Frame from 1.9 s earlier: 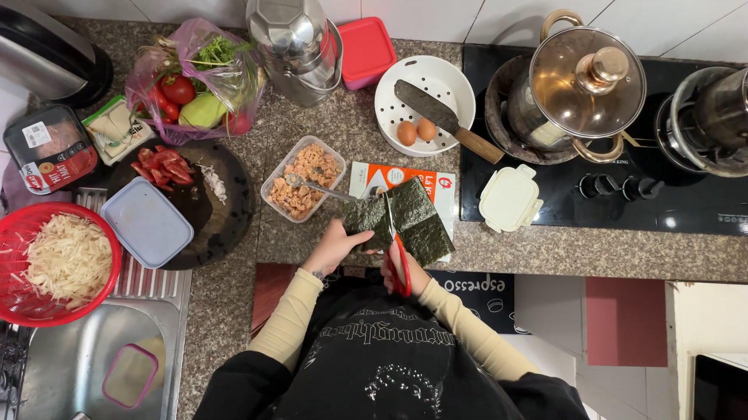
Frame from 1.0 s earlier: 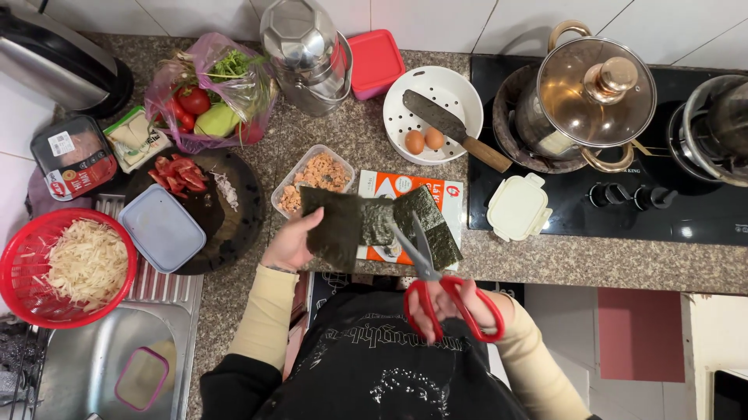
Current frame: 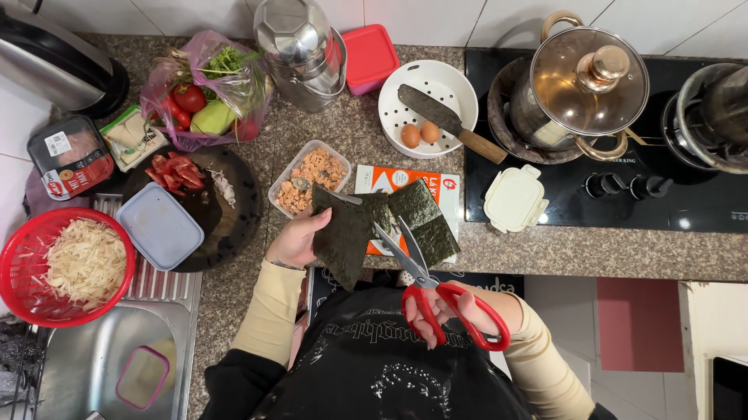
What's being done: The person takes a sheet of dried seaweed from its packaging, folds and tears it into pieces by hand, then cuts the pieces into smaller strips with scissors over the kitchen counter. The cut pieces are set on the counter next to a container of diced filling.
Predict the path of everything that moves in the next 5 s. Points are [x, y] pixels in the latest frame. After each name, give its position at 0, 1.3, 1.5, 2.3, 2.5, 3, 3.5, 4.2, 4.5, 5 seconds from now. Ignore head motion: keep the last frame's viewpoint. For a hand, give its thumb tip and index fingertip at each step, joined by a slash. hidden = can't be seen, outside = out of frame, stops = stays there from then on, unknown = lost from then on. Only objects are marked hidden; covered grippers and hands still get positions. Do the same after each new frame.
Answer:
red-handled scissors: [429, 283] [430, 288] [426, 282] [426, 278] [425, 276] [426, 276] [424, 276] [442, 236] [375, 212] [394, 202]
dried seaweed sheet: [342, 237] [349, 248] [354, 250] [358, 256] [367, 262] [372, 272] [374, 272] [338, 234] [339, 256] [343, 259]
left hand: [327, 211]/[344, 200] [347, 249]/[340, 208] [352, 250]/[340, 227] [359, 253]/[346, 226] [367, 261]/[352, 234] [376, 271]/[361, 245] [377, 275]/[370, 246] [344, 235]/[338, 241] [337, 248]/[316, 262] [343, 254]/[339, 256]
right hand: [478, 295]/[415, 321] [465, 294]/[422, 321] [464, 283]/[421, 318] [465, 276]/[434, 316] [465, 274]/[432, 316] [461, 274]/[436, 316] [453, 274]/[434, 315] [416, 235]/[429, 232] [373, 226]/[388, 208] [388, 215]/[401, 201]

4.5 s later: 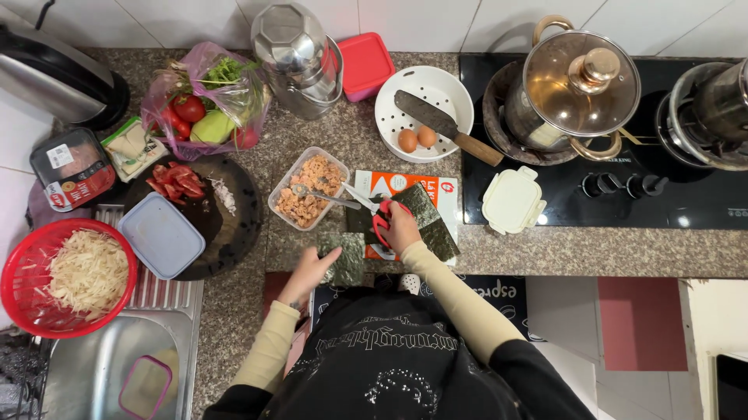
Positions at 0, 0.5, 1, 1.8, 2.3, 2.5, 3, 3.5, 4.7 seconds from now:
red-handled scissors: [376, 212] [395, 203] [489, 220] [473, 290] [470, 294] [469, 291] [458, 292] [447, 281] [441, 259]
dried seaweed sheet: [341, 258] [346, 261] [375, 231] [376, 196] [378, 197] [382, 205] [362, 215] [356, 200] [371, 188]
long dried seaweed sheet: [427, 224] [427, 224] [442, 230] [458, 237] stops
left hand: [339, 250]/[318, 264] [346, 256]/[341, 257] [377, 245]/[352, 222] [356, 205]/[366, 189] [360, 204]/[371, 183] [362, 211]/[373, 189] [349, 224]/[355, 208] [305, 223]/[340, 180] [369, 210]/[386, 191]
right hand: [375, 227]/[389, 209] [390, 216]/[403, 201] [448, 231]/[476, 225] [541, 330]/[450, 330] [540, 327]/[447, 337] [537, 322]/[454, 339] [515, 314]/[445, 333] [500, 304]/[437, 323] [498, 286]/[416, 297]

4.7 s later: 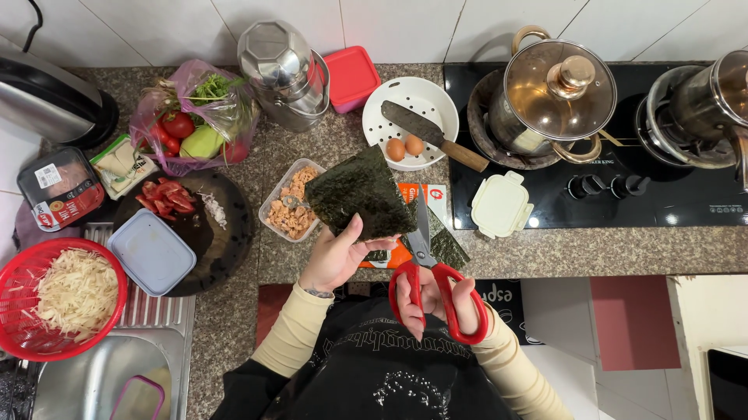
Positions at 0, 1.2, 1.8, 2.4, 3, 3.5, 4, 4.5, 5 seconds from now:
red-handled scissors: [427, 261] [437, 259] [488, 232] [476, 242] [449, 238] [448, 236] [470, 241] [521, 229] [442, 280]
dried seaweed sheet: [360, 196] [379, 227] [363, 242] [364, 233] [378, 261] stops
long dried seaweed sheet: [444, 241] [444, 241] [444, 241] [444, 241] [430, 243] [443, 263] [440, 236] [511, 244] [413, 202]
left hand: [357, 217]/[373, 198] [374, 239]/[383, 211] [365, 257]/[368, 256] [360, 241]/[340, 254] [409, 253]/[396, 241] [420, 263]/[404, 246] [408, 235]/[408, 238] [357, 226]/[371, 215] [351, 199]/[350, 200]
right hand: [482, 284]/[405, 300] [488, 280]/[415, 296] [528, 250]/[458, 256] [461, 245]/[465, 253] [448, 249]/[460, 238] [435, 247]/[453, 238] [446, 239]/[459, 231] [471, 235]/[499, 233] [444, 279]/[429, 261]

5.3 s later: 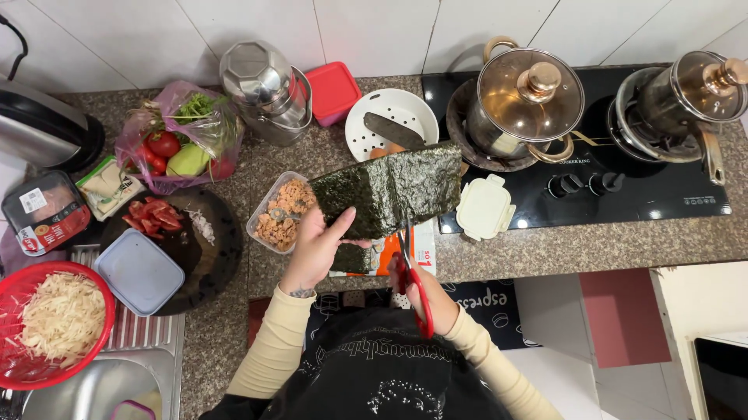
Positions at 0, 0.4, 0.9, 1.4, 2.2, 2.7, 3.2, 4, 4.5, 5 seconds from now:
red-handled scissors: [409, 264] [409, 260] [407, 258] [414, 255] [414, 254] [406, 257] [418, 270] [422, 274] [417, 264] [405, 255]
long dried seaweed sheet: [387, 191] [392, 198] [386, 194] [397, 201] [392, 221] [365, 233] [351, 230] [353, 235] [355, 225] [355, 202]
left hand: [351, 210]/[358, 198] [355, 216]/[364, 202] [353, 211]/[357, 209] [361, 217]/[358, 224] [374, 230]/[378, 223] [358, 237]/[360, 232] [338, 228]/[349, 206] [342, 234]/[353, 217] [320, 223]/[345, 203] [363, 213]/[360, 196]
right hand: [408, 285]/[390, 263] [409, 281]/[390, 271] [405, 276]/[395, 279] [411, 266]/[396, 273] [413, 253]/[401, 269] [409, 252]/[397, 279] [450, 269]/[420, 307] [454, 269]/[416, 309] [445, 260]/[410, 302] [427, 263]/[389, 281]

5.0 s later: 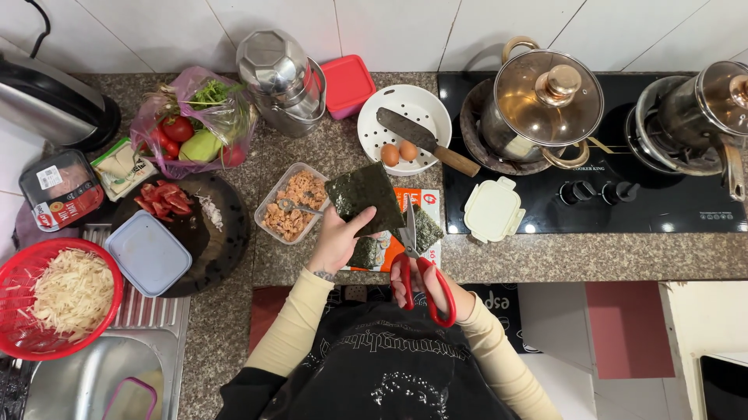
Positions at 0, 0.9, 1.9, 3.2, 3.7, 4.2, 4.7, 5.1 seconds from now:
red-handled scissors: [413, 255] [414, 252] [417, 238] [386, 267] [393, 244] [405, 242] [398, 263] [411, 255]
long dried seaweed sheet: [365, 199] [365, 209] [373, 224] [347, 246] stops
left hand: [372, 211]/[369, 193] [374, 219]/[370, 211] [378, 238]/[376, 231] [411, 203]/[417, 206] [416, 213]/[414, 211] [393, 192]/[395, 182] [390, 191]/[394, 184] [390, 205]/[393, 198]
right hand: [435, 264]/[395, 281] [438, 259]/[405, 284] [437, 238]/[411, 266] [366, 285]/[391, 267] [387, 255]/[400, 248] [389, 249]/[403, 243] [375, 278]/[388, 263] [395, 263]/[410, 251]

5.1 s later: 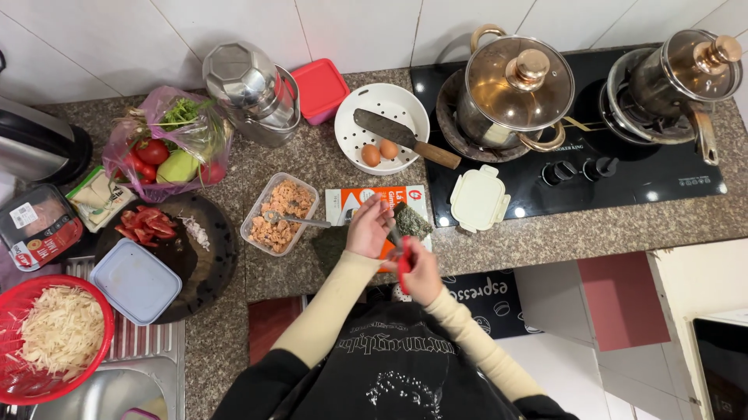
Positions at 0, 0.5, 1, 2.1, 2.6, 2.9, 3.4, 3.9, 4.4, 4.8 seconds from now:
red-handled scissors: [401, 252] [451, 249] [461, 239] [418, 284] [419, 277] [418, 277] [417, 275] [409, 267] [406, 259] [427, 227]
small dried seaweed piece: [413, 223] [410, 227] [410, 235] [340, 226] [353, 239] [347, 239] [342, 246] [350, 255] [357, 259] [340, 255]
left hand: [376, 204]/[379, 197] [395, 221]/[384, 208] [400, 234]/[401, 226] [338, 203]/[349, 191] [365, 239]/[373, 215] [363, 240]/[373, 207] [363, 246]/[375, 215] [371, 255]/[382, 223] [374, 262]/[374, 241] [354, 244]/[357, 237]
right hand: [385, 261]/[399, 249] [424, 254]/[438, 248] [440, 244]/[456, 234] [442, 294]/[411, 316] [436, 278]/[409, 311] [438, 274]/[419, 313] [438, 269]/[423, 315] [432, 259]/[412, 305] [427, 254]/[410, 297] [423, 231]/[418, 253]

